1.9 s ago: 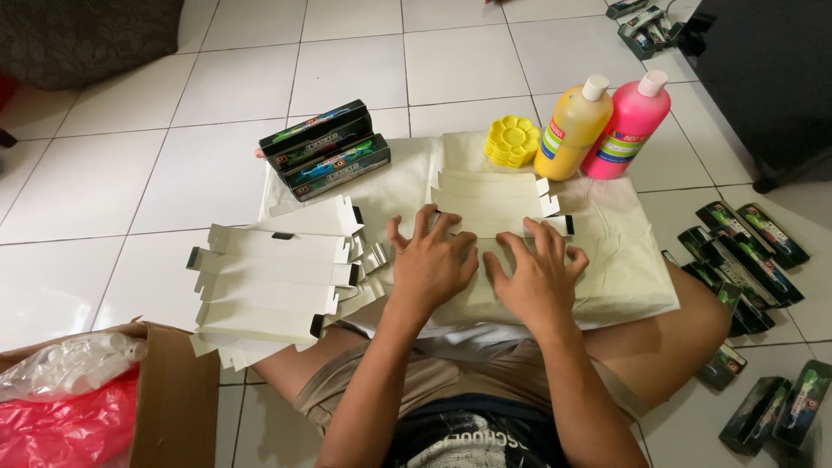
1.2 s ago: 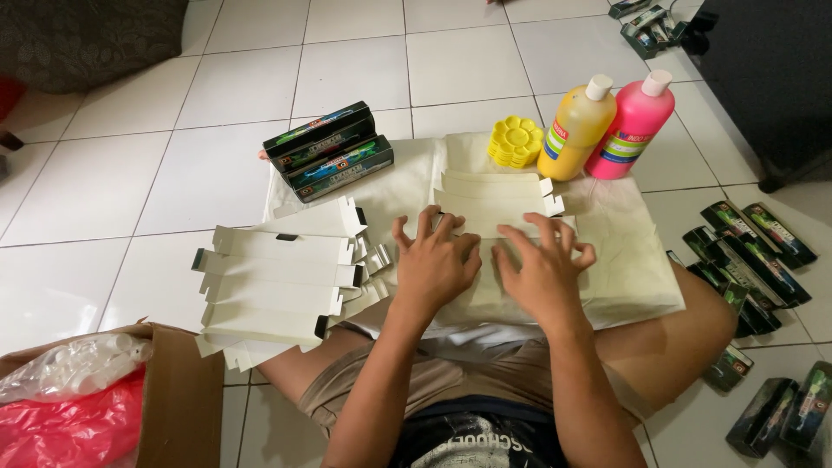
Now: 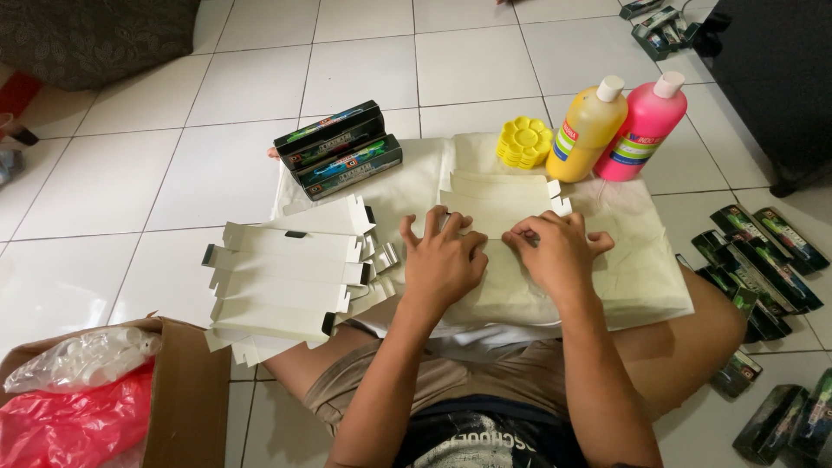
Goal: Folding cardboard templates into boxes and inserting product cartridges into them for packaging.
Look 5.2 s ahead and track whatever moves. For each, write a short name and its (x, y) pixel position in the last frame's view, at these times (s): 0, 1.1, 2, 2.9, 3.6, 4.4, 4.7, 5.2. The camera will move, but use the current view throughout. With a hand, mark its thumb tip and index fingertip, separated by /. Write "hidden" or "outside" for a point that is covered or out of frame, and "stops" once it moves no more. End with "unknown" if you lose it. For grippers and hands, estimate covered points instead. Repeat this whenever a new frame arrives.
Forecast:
black printed cardboard box template with white inside: (502, 217) (502, 217) (503, 217) (506, 216) (505, 215) (511, 206) (496, 218) (482, 217)
left hand: (472, 252)/(479, 244) (465, 251)/(473, 244) (466, 245)/(466, 242) (512, 265)/(519, 237) (517, 264)/(526, 240) (518, 272)/(517, 238) (501, 233)/(479, 202) (448, 233)/(459, 201)
right hand: (505, 238)/(516, 236) (521, 236)/(524, 236) (533, 238)/(510, 227) (535, 236)/(523, 227) (540, 221)/(546, 203) (562, 229)/(580, 187) (550, 251)/(554, 241) (543, 215)/(570, 176)

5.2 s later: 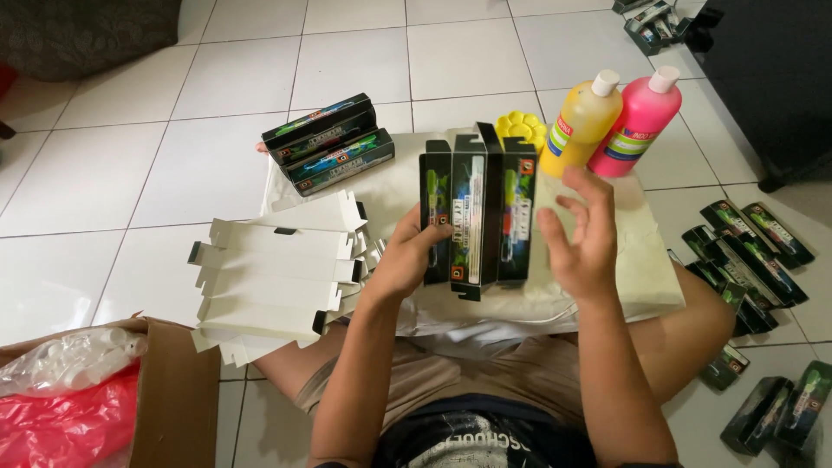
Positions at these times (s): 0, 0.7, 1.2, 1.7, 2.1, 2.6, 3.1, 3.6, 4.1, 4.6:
black printed cardboard box template with white inside: (477, 212) (478, 257) (478, 253) (487, 256) (490, 256) (491, 252) (489, 250) (493, 249) (506, 246) (508, 242)
left hand: (442, 229)/(454, 195) (461, 226)/(451, 195) (451, 219)/(438, 190) (471, 251)/(467, 177) (477, 259)/(488, 244) (477, 253)/(486, 239) (480, 261)/(483, 242) (482, 255)/(486, 234) (497, 256)/(495, 237) (509, 242)/(496, 214)
right hand: (539, 210)/(566, 171) (531, 219)/(527, 207) (519, 226)/(534, 184) (509, 225)/(514, 195) (514, 229)/(526, 195) (524, 238)/(542, 198) (506, 249)/(493, 234) (500, 265)/(493, 239) (516, 263)/(497, 239) (516, 227)/(511, 220)

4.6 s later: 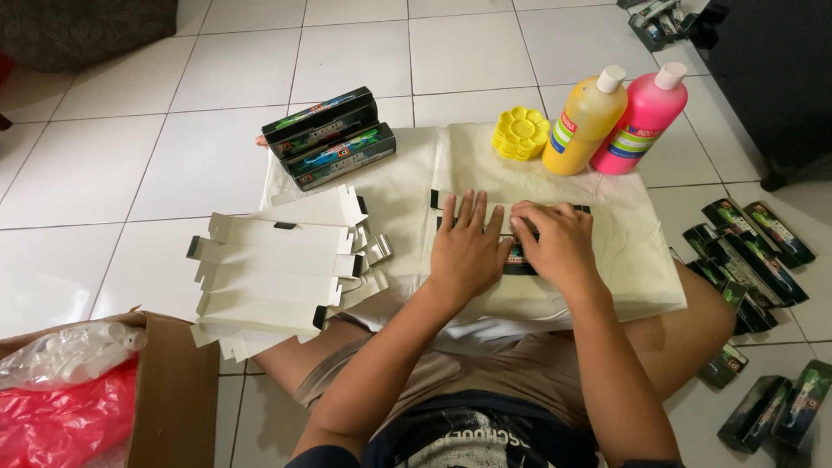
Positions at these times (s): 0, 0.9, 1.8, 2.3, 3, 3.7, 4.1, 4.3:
left hand: (511, 238)/(497, 209) (504, 227)/(503, 202) (500, 229)/(498, 217) (488, 224)/(489, 220) (491, 225)/(492, 194) (474, 202)/(495, 190) (474, 218)/(487, 225) (473, 238)/(490, 229)
right hand: (517, 222)/(512, 216) (510, 225)/(523, 205) (507, 224)/(524, 216) (512, 227)/(520, 209) (520, 228)/(520, 205) (541, 233)/(541, 185) (563, 218)/(560, 219) (581, 232)/(556, 212)

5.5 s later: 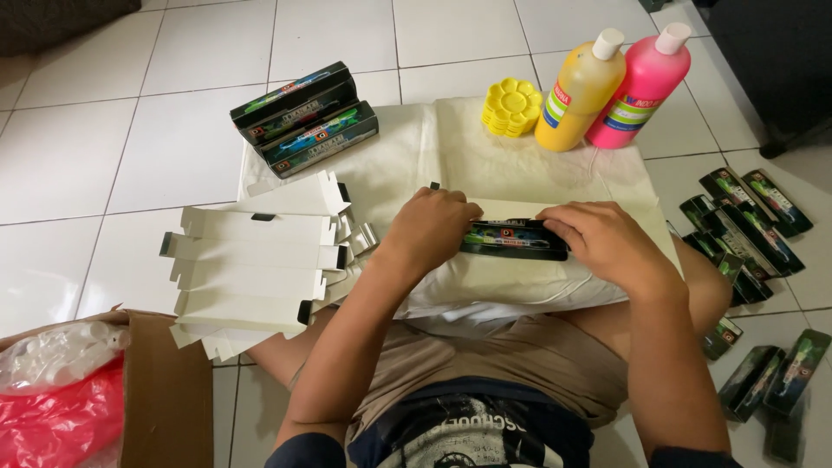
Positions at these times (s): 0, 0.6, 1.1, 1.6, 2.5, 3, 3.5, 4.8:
black printed cardboard box template with white inside: (510, 230) (505, 224) (509, 216) (507, 205) (506, 203) (506, 203) (507, 201) (499, 206)
left hand: (462, 221)/(473, 218) (459, 196)/(464, 185) (499, 237)/(496, 210) (500, 222)/(500, 202) (517, 213)/(503, 203) (508, 211)/(510, 204) (513, 210)/(510, 206) (504, 255)/(498, 221)
right hand: (554, 220)/(538, 220) (537, 208)/(532, 188) (517, 250)/(508, 211) (504, 227)/(505, 198) (521, 229)/(519, 214) (517, 224)/(519, 210) (524, 226)/(529, 211) (526, 206)/(535, 186)

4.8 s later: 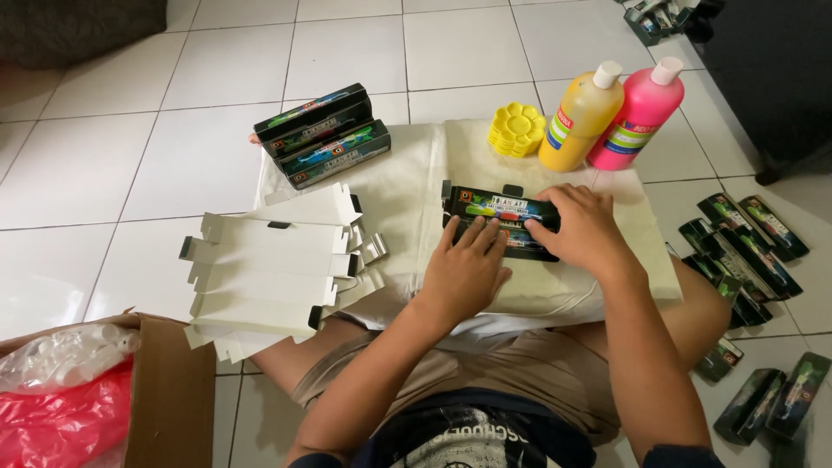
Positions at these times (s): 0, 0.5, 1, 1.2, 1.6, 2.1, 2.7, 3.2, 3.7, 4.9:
black printed cardboard box template with white inside: (504, 221) (485, 175) (494, 121) (479, 113) (485, 140) (483, 137) (484, 133) (486, 132) (481, 129) (484, 136)
left hand: (509, 268)/(503, 235) (468, 203)/(409, 176) (469, 97)/(476, 99) (455, 99)/(464, 106) (472, 123)/(473, 109) (473, 121)/(478, 107) (487, 129)/(481, 128) (502, 148)/(489, 151) (496, 136)/(485, 145) (486, 127)/(483, 132)
right hand: (530, 221)/(538, 203) (524, 209)/(535, 198) (489, 168)/(485, 150) (482, 157)/(488, 124) (486, 164)/(478, 154) (492, 171)/(477, 149) (484, 172)/(490, 158) (490, 165)/(490, 172) (488, 165)/(498, 181) (475, 187)/(471, 195)

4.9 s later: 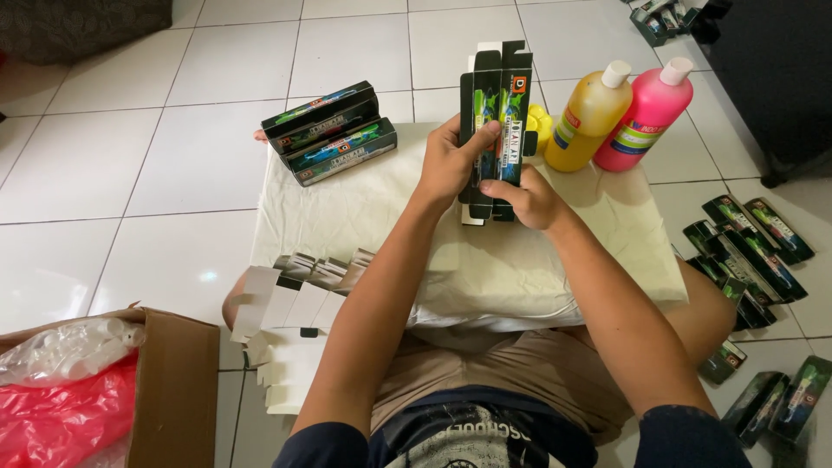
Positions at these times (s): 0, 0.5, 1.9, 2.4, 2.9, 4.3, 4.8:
black printed cardboard box template with white inside: (495, 134) (492, 137) (493, 209) (496, 222) (505, 229) (511, 232) (514, 231)
left hand: (498, 125)/(494, 129) (494, 124)/(489, 128) (466, 235)/(438, 167) (485, 273)/(500, 266) (483, 252)/(488, 255) (549, 311)/(532, 256) (537, 314)/(512, 257)
right hand: (484, 185)/(480, 192) (483, 186)/(507, 208) (525, 214)/(536, 214) (531, 204)/(540, 187) (538, 211)/(541, 209) (556, 221)/(554, 196) (550, 247)/(558, 214)

